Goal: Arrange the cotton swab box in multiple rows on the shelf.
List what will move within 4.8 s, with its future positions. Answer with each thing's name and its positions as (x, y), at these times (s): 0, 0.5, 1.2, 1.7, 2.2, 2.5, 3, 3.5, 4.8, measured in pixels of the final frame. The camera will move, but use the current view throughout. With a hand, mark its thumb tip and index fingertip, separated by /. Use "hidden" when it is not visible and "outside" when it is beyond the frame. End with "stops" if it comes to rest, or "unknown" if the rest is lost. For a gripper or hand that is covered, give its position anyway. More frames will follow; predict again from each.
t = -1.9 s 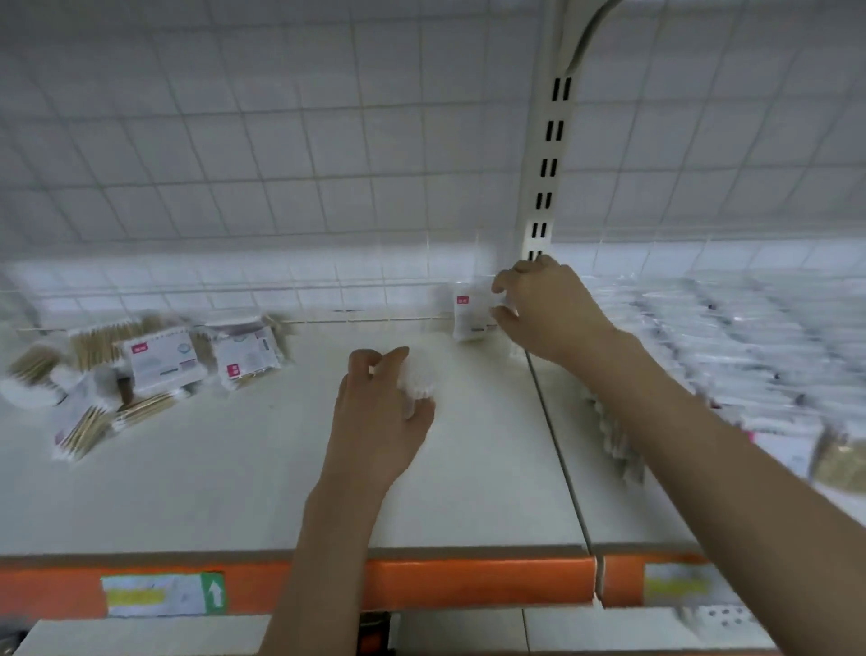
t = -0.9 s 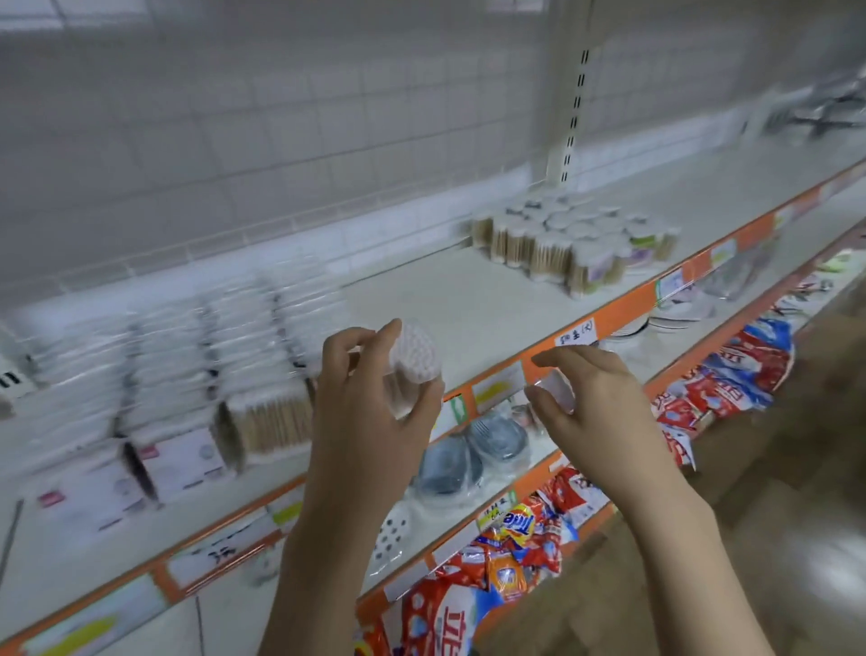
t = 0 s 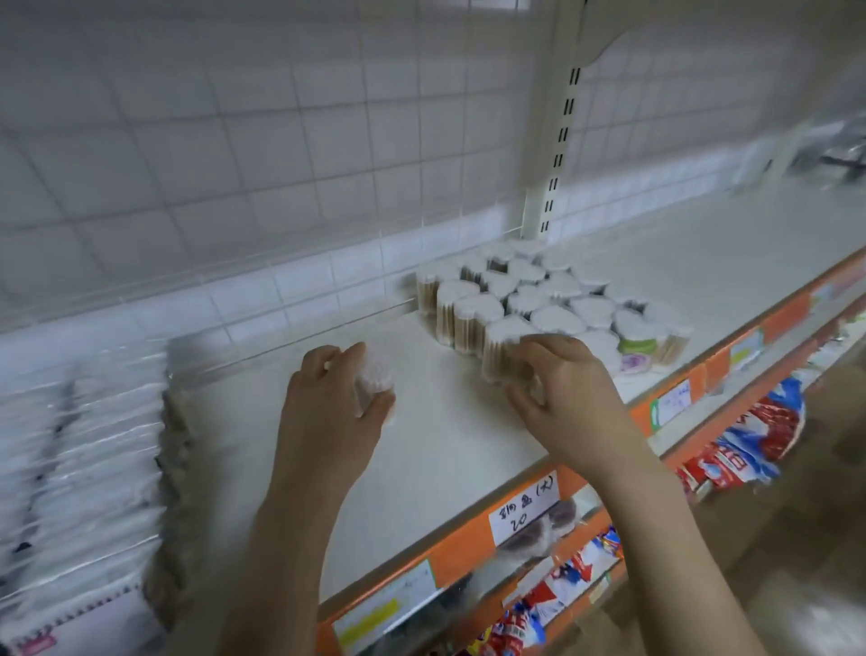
heart-shaped cotton swab box: (375, 381) (412, 311) (426, 283) (431, 284) (384, 342) hidden hidden hidden hidden
left hand: (389, 387)/(362, 336) (408, 328)/(386, 298) (419, 301)/(398, 283) (414, 296)/(379, 263) (5, 614)/(5, 582) unknown
right hand: (514, 393)/(513, 373) (488, 327)/(478, 300) (496, 323)/(479, 298) (491, 315)/(476, 295) (212, 502)/(205, 451) unknown

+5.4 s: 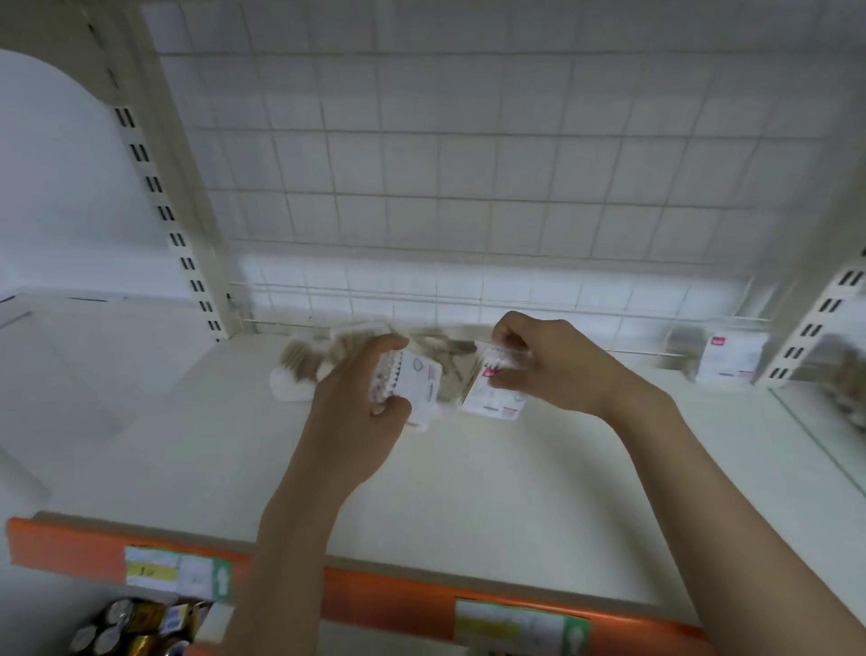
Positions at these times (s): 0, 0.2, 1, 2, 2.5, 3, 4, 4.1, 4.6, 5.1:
flat cotton swab pack: (497, 383) (599, 390) (736, 368) hidden hidden hidden hidden hidden hidden hidden
flat cotton swab pack: (409, 385) (502, 386) (669, 421) (760, 391) (761, 384) (753, 383) stops
flat cotton swab pack: (359, 341) (359, 341) (359, 341) (359, 341) (359, 341) (359, 341) (379, 343) (381, 343) (385, 340) (531, 348)
flat cotton swab pack: (483, 340) (483, 340) (483, 340) (483, 340) (483, 340) (483, 340) (464, 334) (463, 335) (473, 327) (615, 370)
left hand: (397, 390)/(411, 336) (491, 386)/(498, 329) (655, 404)/(654, 370) (761, 361)/(763, 351) (759, 361)/(761, 330) (608, 371)/(596, 331) (369, 347)/(358, 302) (371, 353)/(361, 308) (375, 351)/(390, 313) (517, 358)/(523, 323)
right hand: (488, 375)/(500, 353) (591, 381)/(596, 359) (730, 353)/(717, 325) (865, 360)/(835, 342) (854, 386)/(829, 367) (638, 395)/(622, 364) (453, 341)/(456, 305) (455, 342)/(457, 306) (488, 330)/(477, 324) (637, 387)/(603, 359)

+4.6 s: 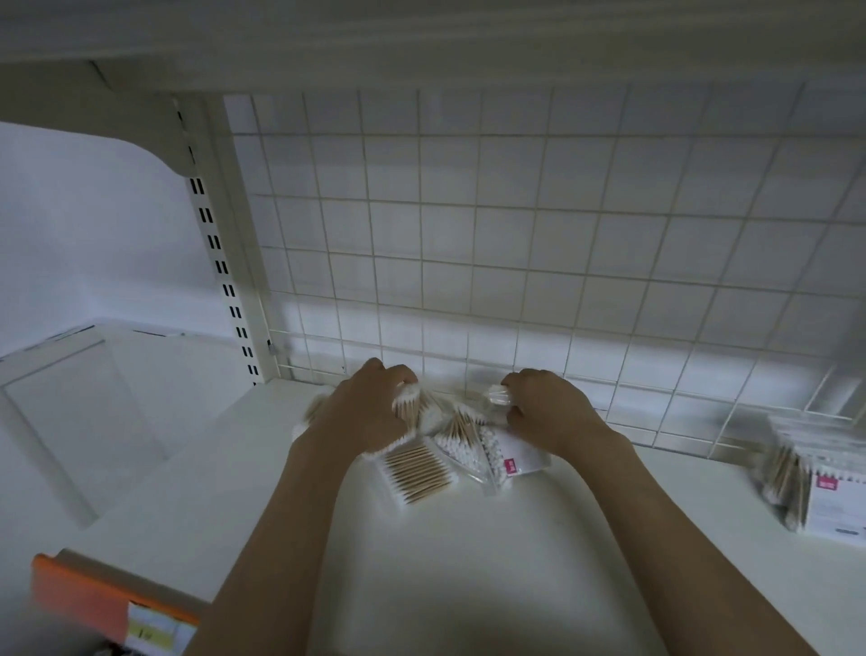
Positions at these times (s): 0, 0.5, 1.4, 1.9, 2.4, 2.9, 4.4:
flat cotton swab pack: (409, 404) (546, 432) (714, 525) (727, 541) (855, 550) (838, 538) (851, 526)
flat cotton swab pack: (502, 396) (657, 469) outside (861, 523) outside hidden hidden
flat cotton swab pack: (521, 457) (521, 457) (521, 457) (521, 457) (521, 457) (521, 457) (497, 456)
left hand: (398, 415)/(417, 376) (543, 445)/(551, 406) (740, 542)/(753, 510) (744, 555)/(781, 514) outside (861, 523)/(864, 464) (420, 475)/(407, 455)
right hand: (517, 402)/(506, 394) (683, 492)/(643, 453) outside/(854, 492) outside/(860, 484) outside outside (498, 473)/(480, 417)

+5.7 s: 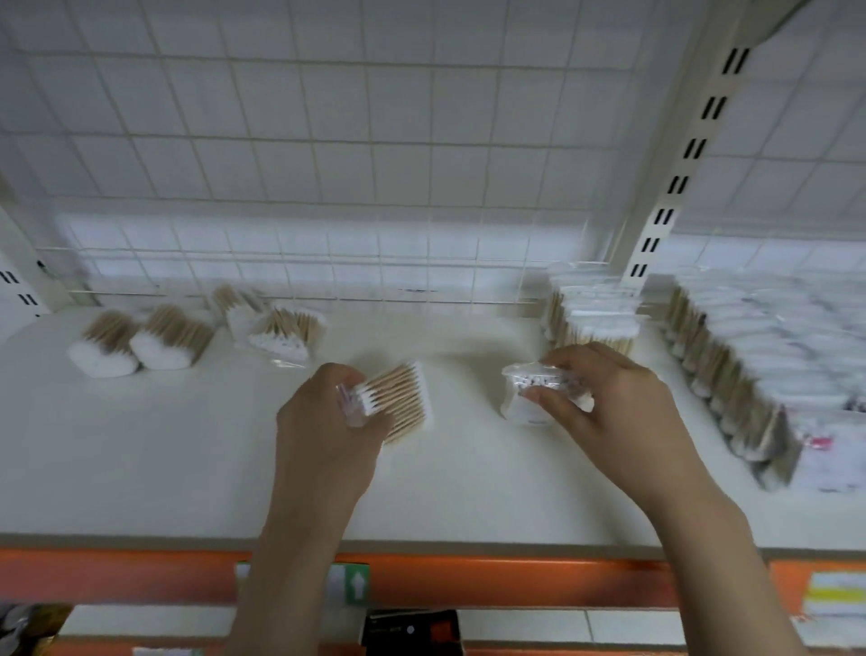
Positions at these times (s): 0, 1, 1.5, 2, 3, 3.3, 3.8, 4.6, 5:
flat cotton swab pack: (394, 402) (573, 395) (661, 391) (636, 392) hidden hidden hidden hidden hidden
flat cotton swab pack: (544, 394) (606, 372) hidden hidden hidden hidden hidden hidden hidden
flat cotton swab pack: (287, 334) (287, 334) (287, 334) (287, 334) (273, 334) (270, 336) (280, 323) (511, 400) (641, 427)
heart-shaped cotton swab box: (173, 337) (173, 337) (173, 337) (173, 337) (173, 337) (185, 333) (197, 322) (402, 374) (498, 408)
left hand: (386, 410)/(368, 377) (545, 402)/(564, 351) (630, 375)/(664, 330) (605, 366)/(605, 295) (134, 333)/(119, 332) (173, 305)/(150, 285) (179, 310)/(166, 280) (402, 369)/(393, 333) (493, 405)/(496, 363)
right hand: (531, 389)/(539, 364) (632, 340)/(611, 318) (728, 353)/(692, 325) (657, 353)/(636, 326) (261, 335)/(272, 314) (229, 367)/(259, 318) (278, 327)/(278, 297) (511, 407)/(509, 374) (643, 418)/(632, 387)

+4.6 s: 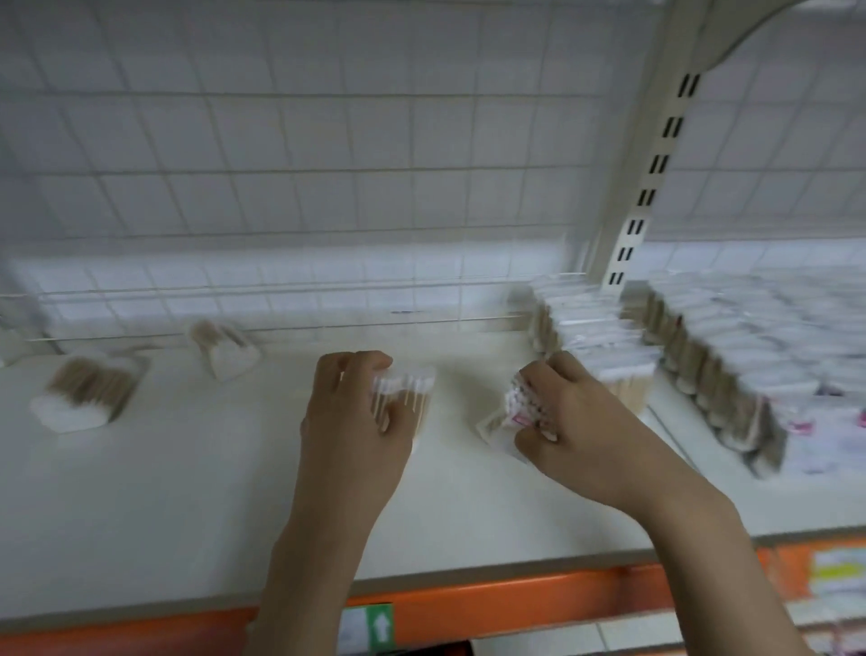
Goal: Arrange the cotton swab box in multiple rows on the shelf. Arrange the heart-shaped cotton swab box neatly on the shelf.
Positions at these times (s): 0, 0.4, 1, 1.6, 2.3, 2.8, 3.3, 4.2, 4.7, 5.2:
flat cotton swab pack: (517, 415) (637, 430) (627, 418) (644, 418) stops
heart-shaped cotton swab box: (403, 399) (508, 424) (516, 427) (710, 346) outside outside outside outside outside hidden
left hand: (405, 394)/(393, 359) (499, 422)/(497, 380) (506, 427)/(499, 383) (695, 358)/(693, 312) outside outside outside outside outside outside
right hand: (517, 422)/(512, 389) (642, 421)/(629, 392) (634, 417)/(615, 382) (823, 398)/(790, 359) outside outside outside outside outside outside

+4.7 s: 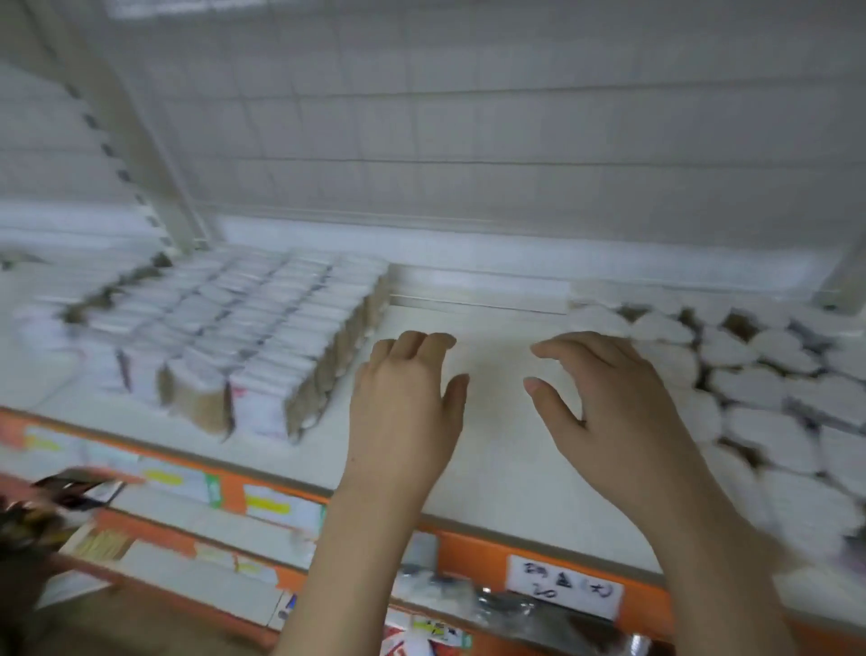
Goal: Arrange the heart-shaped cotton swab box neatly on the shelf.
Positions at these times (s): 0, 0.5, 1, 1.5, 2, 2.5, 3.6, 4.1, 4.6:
heart-shaped cotton swab box: outside outside outside outside outside outside outside outside (147, 317)
heart-shaped cotton swab box: outside outside outside outside outside outside outside (11, 485) (210, 388)
left hand: (460, 374)/(453, 337) outside outside outside outside outside outside outside (141, 335)/(148, 271)
right hand: (534, 378)/(534, 355) outside outside outside outside outside outside outside (169, 399)/(188, 368)

